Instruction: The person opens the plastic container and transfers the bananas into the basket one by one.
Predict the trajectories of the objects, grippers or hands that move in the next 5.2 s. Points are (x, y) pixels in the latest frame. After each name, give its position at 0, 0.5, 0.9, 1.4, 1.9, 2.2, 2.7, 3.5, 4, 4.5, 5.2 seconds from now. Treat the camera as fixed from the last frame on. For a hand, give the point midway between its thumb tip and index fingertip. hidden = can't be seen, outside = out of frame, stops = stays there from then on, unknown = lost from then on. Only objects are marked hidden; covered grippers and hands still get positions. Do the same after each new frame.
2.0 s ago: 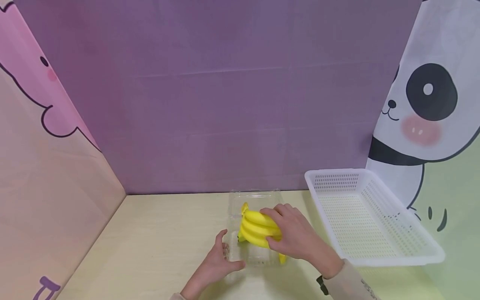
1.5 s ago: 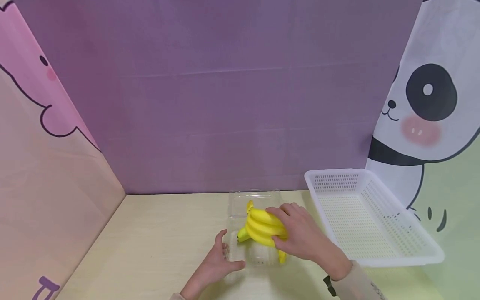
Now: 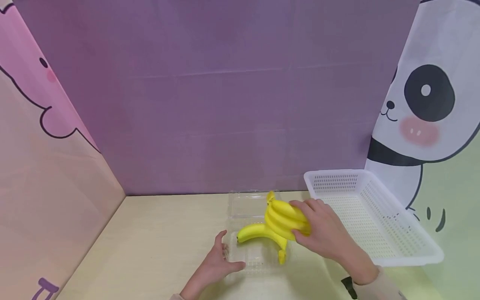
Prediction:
bunch of three yellow bananas: (287, 219) (295, 216) (304, 215) (311, 214) (318, 213) (322, 214) (329, 213) (343, 212) (347, 213) (352, 213) (362, 216)
right hand: (285, 216) (294, 213) (302, 211) (310, 212) (316, 211) (319, 211) (326, 210) (341, 210) (343, 210) (346, 208) (354, 210)

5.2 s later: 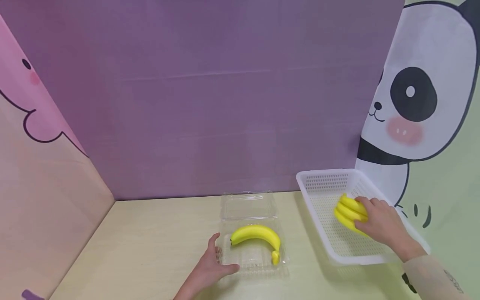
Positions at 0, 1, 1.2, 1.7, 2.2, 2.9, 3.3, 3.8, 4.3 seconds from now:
bunch of three yellow bananas: (353, 215) (361, 224) (363, 225) (367, 226) (368, 229) (372, 230) stops
right hand: (345, 209) (351, 217) (353, 217) (358, 218) (358, 219) (356, 214) (350, 210) (339, 208) (329, 208)

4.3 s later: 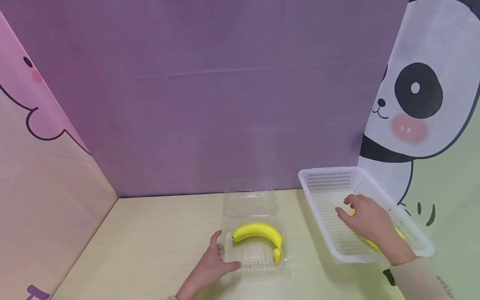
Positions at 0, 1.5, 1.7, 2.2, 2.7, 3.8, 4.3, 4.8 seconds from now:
right hand: (331, 206) (302, 204) (299, 204) (288, 205) (278, 207) (259, 217) (253, 221) (251, 226)

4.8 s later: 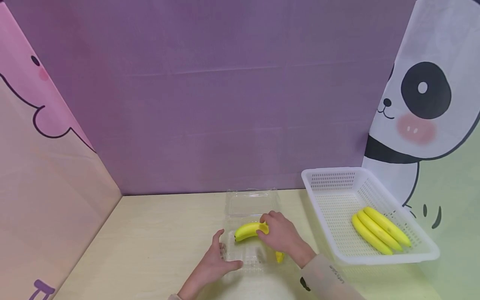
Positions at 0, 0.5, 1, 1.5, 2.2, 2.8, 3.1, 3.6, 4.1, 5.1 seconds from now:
single yellow banana: (263, 229) (260, 231) (256, 237) (251, 240) (250, 242) (250, 242) (250, 242) (250, 241) (251, 239) (254, 232)
right hand: (253, 225) (250, 229) (243, 234) (237, 239) (234, 242) (234, 243) (234, 242) (235, 241) (235, 239) (239, 233)

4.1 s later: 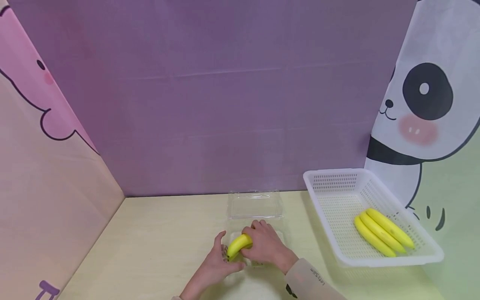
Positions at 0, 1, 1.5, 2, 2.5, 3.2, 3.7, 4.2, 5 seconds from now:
single yellow banana: (253, 240) (256, 233) (257, 231) (259, 230) (262, 227) (270, 222) (278, 217) (286, 212) (304, 203)
right hand: (237, 241) (241, 234) (242, 231) (244, 230) (247, 226) (255, 223) (263, 218) (270, 212) (289, 204)

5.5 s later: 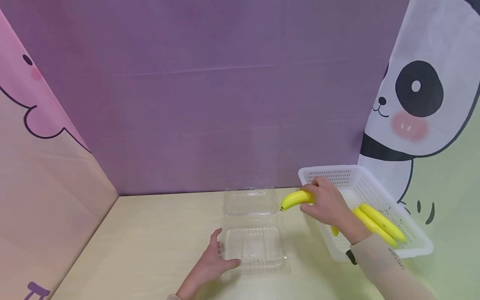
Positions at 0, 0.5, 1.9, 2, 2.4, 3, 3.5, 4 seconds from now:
single yellow banana: (311, 197) (323, 199) (352, 208) (353, 209) (354, 212) (352, 217) (343, 222) (341, 222)
right hand: (295, 196) (305, 198) (337, 207) (339, 208) (341, 212) (339, 214) (334, 213) (322, 214)

